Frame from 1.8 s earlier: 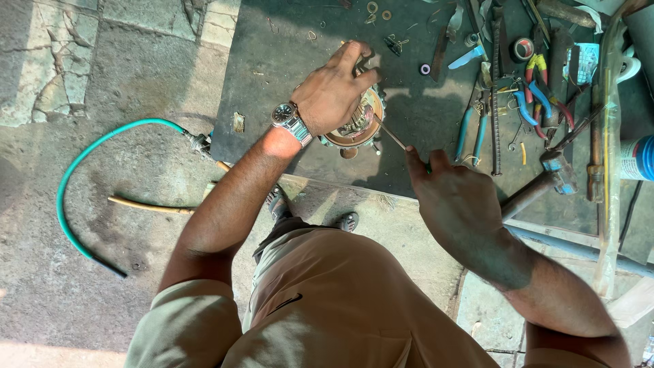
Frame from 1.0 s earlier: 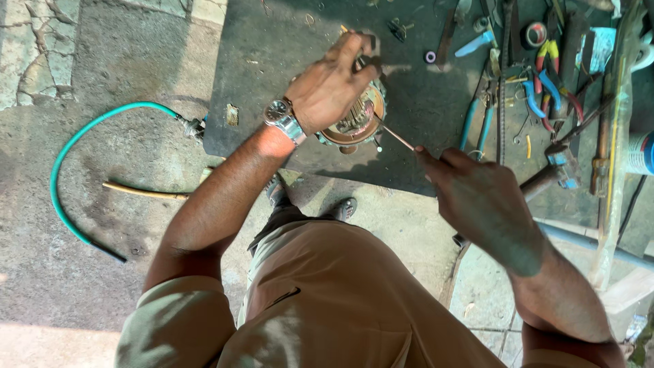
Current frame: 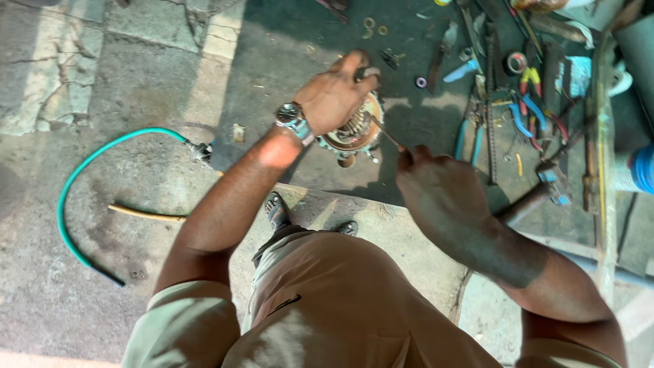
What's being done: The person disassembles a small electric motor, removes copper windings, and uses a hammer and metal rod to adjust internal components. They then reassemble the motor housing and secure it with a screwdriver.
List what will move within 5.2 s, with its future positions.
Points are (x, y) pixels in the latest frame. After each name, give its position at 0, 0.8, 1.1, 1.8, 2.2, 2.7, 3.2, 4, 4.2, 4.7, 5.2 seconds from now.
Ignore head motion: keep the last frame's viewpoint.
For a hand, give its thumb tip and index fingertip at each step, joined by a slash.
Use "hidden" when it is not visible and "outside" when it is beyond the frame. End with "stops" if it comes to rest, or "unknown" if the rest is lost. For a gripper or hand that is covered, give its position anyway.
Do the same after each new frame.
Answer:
green-handled screwdriver: (399, 146) (404, 140) (411, 148) (400, 167) (403, 167) (403, 174) (410, 179) (398, 171) (380, 166) (372, 174) (356, 178)
left hand: (357, 95)/(371, 80) (360, 102)/(370, 89) (361, 102)/(373, 88) (361, 102)/(374, 82) (358, 101)/(370, 81) (363, 100)/(366, 84) (364, 100)/(368, 82) (358, 96)/(365, 79) (363, 102)/(363, 85) (370, 115)/(359, 56) (364, 123)/(347, 88)
right hand: (423, 180)/(417, 162) (435, 166)/(414, 150) (438, 175)/(423, 163) (420, 197)/(408, 173) (411, 188)/(406, 172) (411, 194)/(412, 182) (417, 205)/(415, 188) (404, 183)/(403, 171) (387, 181)/(386, 167) (379, 183)/(375, 169) (354, 179)/(343, 182)

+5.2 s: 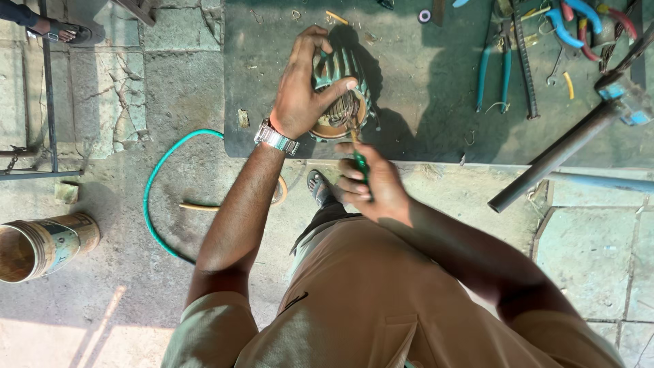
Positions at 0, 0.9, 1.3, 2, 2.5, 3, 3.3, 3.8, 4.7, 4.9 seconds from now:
teal finned motor housing: (338, 95) (320, 92) (333, 89) (351, 95) (348, 90) (345, 87) (349, 85) (347, 92) (356, 91) (360, 93)
green-handled screwdriver: (357, 145) (334, 146) (364, 148) (344, 161) (425, 135) (422, 99) (427, 81) (418, 133) (432, 132) (446, 141)
left hand: (353, 83)/(325, 49) (306, 69)/(285, 49) (319, 79)/(300, 60) (353, 71)/(322, 64) (347, 77)/(319, 52) (341, 77)/(318, 55) (342, 79)/(319, 56) (342, 75)/(319, 52) (347, 72)/(323, 49) (342, 70)/(327, 52)
right hand: (355, 146)/(344, 152) (329, 150)/(322, 138) (363, 158)/(357, 151) (328, 176)/(348, 178) (392, 133)/(395, 120) (364, 106)/(361, 101) (396, 68)/(395, 68) (370, 108)/(375, 101) (397, 128)/(403, 126) (421, 136)/(438, 143)

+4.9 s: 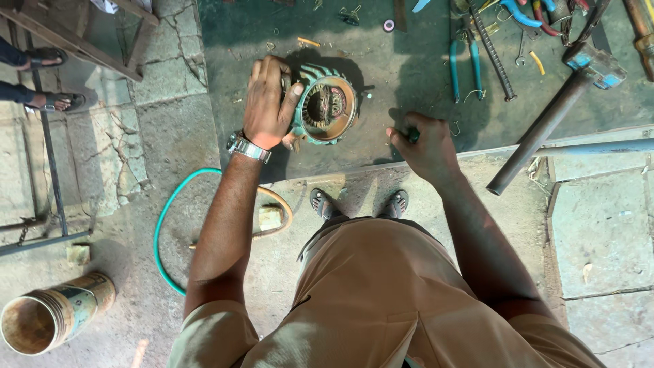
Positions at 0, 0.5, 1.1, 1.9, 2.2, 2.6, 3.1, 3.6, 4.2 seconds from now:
teal finned motor housing: (323, 103) (328, 103) (311, 116) (296, 123) (287, 128) (336, 97) (306, 96) (288, 103) (290, 103)
green-handled screwdriver: (417, 136) (405, 144) (398, 120) (326, 106) (346, 108) (377, 112) (467, 7) (407, 9) (407, 9)
ribbed metal rod: (490, 46) (490, 46) (490, 46) (490, 46) (490, 46) (490, 46) (470, 22) (452, 1) (450, 14)
left hand: (301, 85)/(287, 73) (301, 76)/(287, 64) (300, 90)/(299, 58) (276, 78)/(267, 80) (293, 76)/(280, 77) (321, 62)/(309, 60) (280, 87)/(272, 88) (285, 94)/(269, 101) (270, 93)/(266, 98)
right hand: (389, 134)/(407, 138) (379, 138)/(383, 135) (369, 115)/(370, 98) (295, 122)/(313, 94) (289, 122)/(309, 108) (359, 100)/(362, 88) outside (475, 47)/(475, 36) (473, 96)/(477, 85)

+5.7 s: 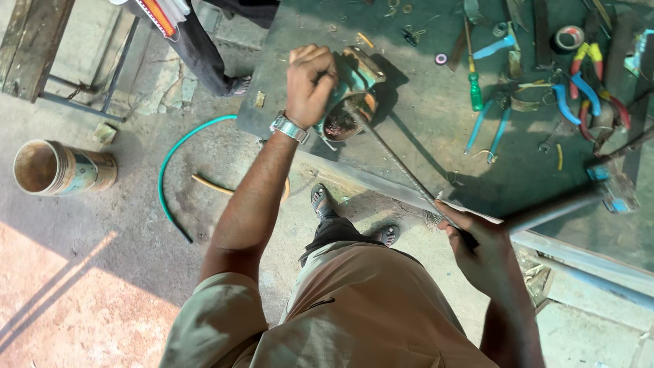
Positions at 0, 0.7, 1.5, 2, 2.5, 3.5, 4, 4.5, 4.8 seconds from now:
teal finned motor housing: (347, 97) (344, 101) (348, 96) (350, 95) (337, 89) (331, 64) (344, 44) (338, 74) (341, 74)
ribbed metal rod: (407, 169) (365, 166) (366, 156) (365, 153) (375, 161) (364, 147) (405, 141) (408, 125) (415, 126)
left hand: (333, 76)/(324, 76) (319, 58)/(319, 65) (321, 68)/(320, 74) (325, 69)/(322, 75) (330, 105)/(322, 101) (325, 48)/(316, 58) (363, 77)/(351, 69) (371, 97)/(392, 82) (371, 113)/(378, 101)
right hand: (451, 227)/(442, 198) (385, 215)/(377, 186) (386, 211)/(380, 182) (384, 204)/(376, 176) (395, 196)/(393, 175) (377, 172)/(380, 159) (431, 156)/(432, 146) (443, 144)/(443, 134) (451, 124)/(451, 110)

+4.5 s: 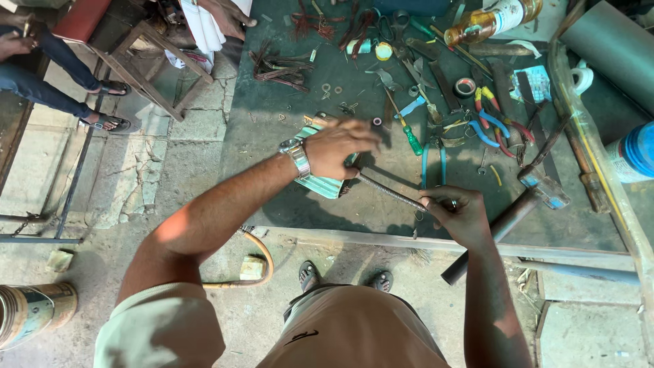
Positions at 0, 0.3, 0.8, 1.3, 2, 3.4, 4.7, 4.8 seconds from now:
teal finned motor housing: (322, 164) (321, 161) (319, 157) (305, 155) (325, 154) (334, 149) (340, 155) (340, 153)
ribbed metal rod: (390, 192) (396, 191) (398, 188) (403, 195) (411, 201) (418, 205) (409, 207) (412, 207)
sledgehammer with blue-marked head: (514, 215) (514, 215) (514, 215) (514, 215) (514, 215) (542, 206) (591, 302) (630, 325)
left hand: (355, 177)/(370, 161) (356, 188)/(359, 176) (363, 190)/(370, 181) (359, 194)/(363, 182) (358, 184)/(383, 164) (379, 194)/(377, 188) (378, 201)/(377, 188) (380, 203)/(376, 191)
right hand: (426, 202)/(423, 194) (429, 186)/(426, 175) (431, 174)/(429, 164) (488, 178)/(480, 176) (494, 203)/(487, 202) (514, 222)/(536, 211) (550, 306)/(561, 294) (566, 310)/(583, 304)

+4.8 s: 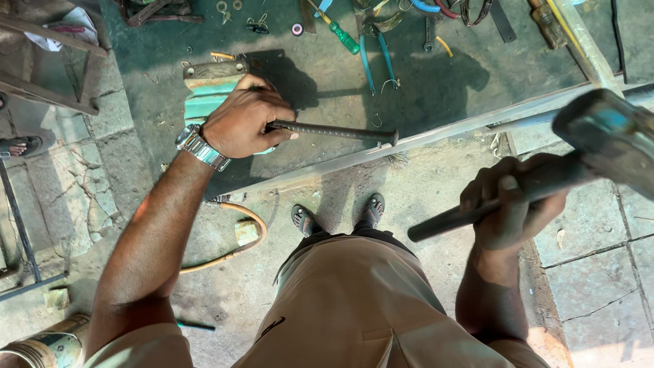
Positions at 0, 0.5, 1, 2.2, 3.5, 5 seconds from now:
teal finned motor housing: (225, 104) (230, 108) (236, 103) (253, 103) (241, 104) (246, 105)
ribbed metal rod: (331, 131) (329, 121) (321, 99) (370, 105) (330, 83) (345, 91)
sledgehammer with blue-marked head: (557, 174) (536, 171) (488, 160) (454, 145) (446, 143) (436, 125)
left hand: (295, 141)/(288, 129) (297, 134)/(290, 124) (295, 122)/(287, 115) (330, 125)/(329, 112) (315, 108)/(306, 103) (329, 113)/(318, 104)
right hand: (499, 180)/(512, 168) (519, 182)/(508, 157) (471, 171)/(455, 154) (440, 154)/(444, 119) (429, 156)/(430, 133) (438, 129)/(426, 122)

